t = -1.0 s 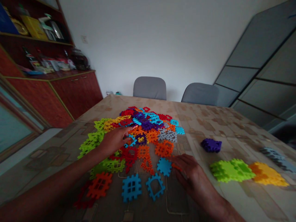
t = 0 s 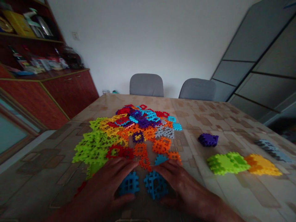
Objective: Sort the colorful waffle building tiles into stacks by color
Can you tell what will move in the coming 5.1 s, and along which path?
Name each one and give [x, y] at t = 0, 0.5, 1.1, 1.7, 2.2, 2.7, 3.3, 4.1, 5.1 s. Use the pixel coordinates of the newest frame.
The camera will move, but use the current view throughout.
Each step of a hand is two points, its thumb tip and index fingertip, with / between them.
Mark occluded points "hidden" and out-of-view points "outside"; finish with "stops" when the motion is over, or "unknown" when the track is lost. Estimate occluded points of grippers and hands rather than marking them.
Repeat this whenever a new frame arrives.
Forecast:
blue four-pane window tile: [129, 184] [129, 187] [130, 191] [127, 194] stops
blue arch-opening tile: [155, 184] [155, 184] [157, 190] stops
solid blue waffle tile: [160, 160] [160, 160] [160, 160] [160, 160] [160, 160] [164, 167] [163, 164] [163, 164] [163, 169]
solid blue waffle tile: hidden hidden hidden hidden [135, 122] [140, 139] [140, 139] [140, 139] [142, 140]
left hand: [129, 192]/[137, 164] [125, 198]/[137, 170] [125, 205]/[139, 173] [128, 160]/[134, 147] [139, 124]/[140, 119] [125, 144]/[132, 138] [127, 210]/[139, 177] [126, 204]/[138, 179] [127, 206]/[140, 180]
right hand: [162, 205]/[150, 168] [165, 197]/[148, 167] [160, 209]/[145, 168] [159, 206]/[148, 177] [162, 187]/[154, 181] [162, 169]/[154, 167] [148, 144]/[135, 134] [162, 172]/[162, 156] [144, 146]/[136, 135]

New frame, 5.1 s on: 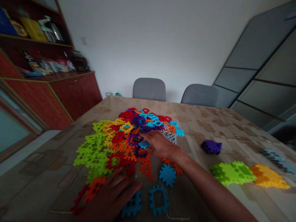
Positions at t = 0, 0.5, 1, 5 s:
solid blue waffle tile: [145, 144] [145, 148] [165, 166] [243, 147]
left hand: [128, 214]/[142, 186] [128, 213]/[142, 187] [127, 212]/[143, 187] [236, 149]/[233, 143]
right hand: [146, 151]/[139, 139] [148, 156]/[141, 141] [164, 173]/[157, 156] [240, 146]/[239, 143]

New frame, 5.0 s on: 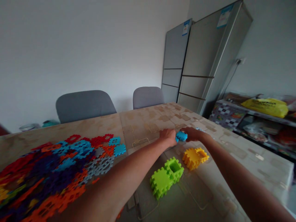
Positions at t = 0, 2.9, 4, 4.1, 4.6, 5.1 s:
solid blue waffle tile: [181, 136] [165, 149] stops

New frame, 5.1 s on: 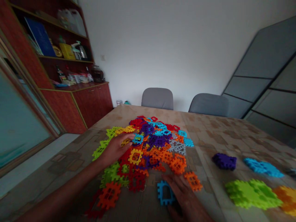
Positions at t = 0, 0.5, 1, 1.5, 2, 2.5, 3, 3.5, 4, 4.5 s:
blue arch-opening tile: [138, 139] [139, 146] [138, 146] [158, 174] [168, 189] [166, 191] [166, 194] [167, 197] stops
blue four-pane window tile: hidden hidden hidden [137, 145] [137, 145] [137, 145] [139, 147] [137, 146] [141, 147] [141, 153]
yellow square frame tile: [136, 157] [138, 166] stops
left hand: [133, 143]/[137, 137] [137, 151]/[143, 139] [136, 150]/[139, 143] [158, 187]/[159, 164] [153, 167]/[157, 158] [138, 147]/[139, 140] [137, 146]/[140, 141] [137, 149]/[139, 140] [137, 149]/[139, 148] [139, 159]/[143, 152]
right hand: [175, 207]/[162, 178] [175, 207]/[161, 178] [174, 207]/[161, 179] [172, 197]/[169, 175] [178, 185]/[174, 189] [171, 182]/[166, 177] [168, 212]/[159, 184] [169, 192]/[162, 174] [159, 134]/[160, 129] [153, 140]/[148, 138]

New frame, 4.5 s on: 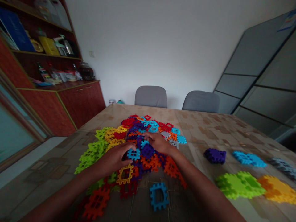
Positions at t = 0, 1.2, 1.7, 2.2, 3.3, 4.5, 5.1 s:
blue four-pane window tile: [133, 154] [130, 160] [130, 160] [130, 161] [132, 157] stops
blue arch-opening tile: hidden [164, 167] [160, 196] [161, 195] [163, 200] stops
left hand: [131, 160]/[135, 152] [129, 169]/[137, 150] [131, 169]/[137, 153] [129, 170]/[137, 154] [146, 217]/[155, 194] [151, 147]/[152, 146] [149, 135]/[148, 130]
right hand: [146, 139]/[141, 137] [168, 164]/[165, 158] [168, 192]/[164, 180] [168, 216]/[156, 179] [168, 219]/[157, 174] outside/[158, 175] outside/[156, 176]

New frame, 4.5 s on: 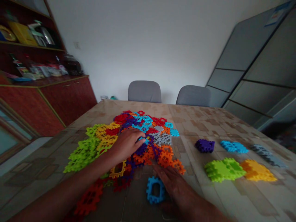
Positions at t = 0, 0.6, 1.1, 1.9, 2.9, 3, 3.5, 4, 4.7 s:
blue arch-opening tile: hidden [144, 128] [142, 150] [157, 191] [156, 188] [155, 188] [157, 189] [158, 191] [156, 188]
left hand: [144, 142]/[145, 141] [142, 130]/[141, 126] [139, 145]/[140, 140] [151, 189]/[149, 185] [148, 197]/[152, 174] [148, 200]/[152, 175] [152, 202]/[154, 175] [154, 189]/[151, 186] [153, 181]/[149, 181]
right hand: [165, 211]/[151, 167] [159, 210]/[149, 169] [165, 190]/[156, 165] [159, 184]/[156, 184] [163, 193]/[161, 198] [164, 194]/[161, 199] [166, 192]/[162, 195] [167, 182]/[163, 181] [159, 204]/[152, 176]

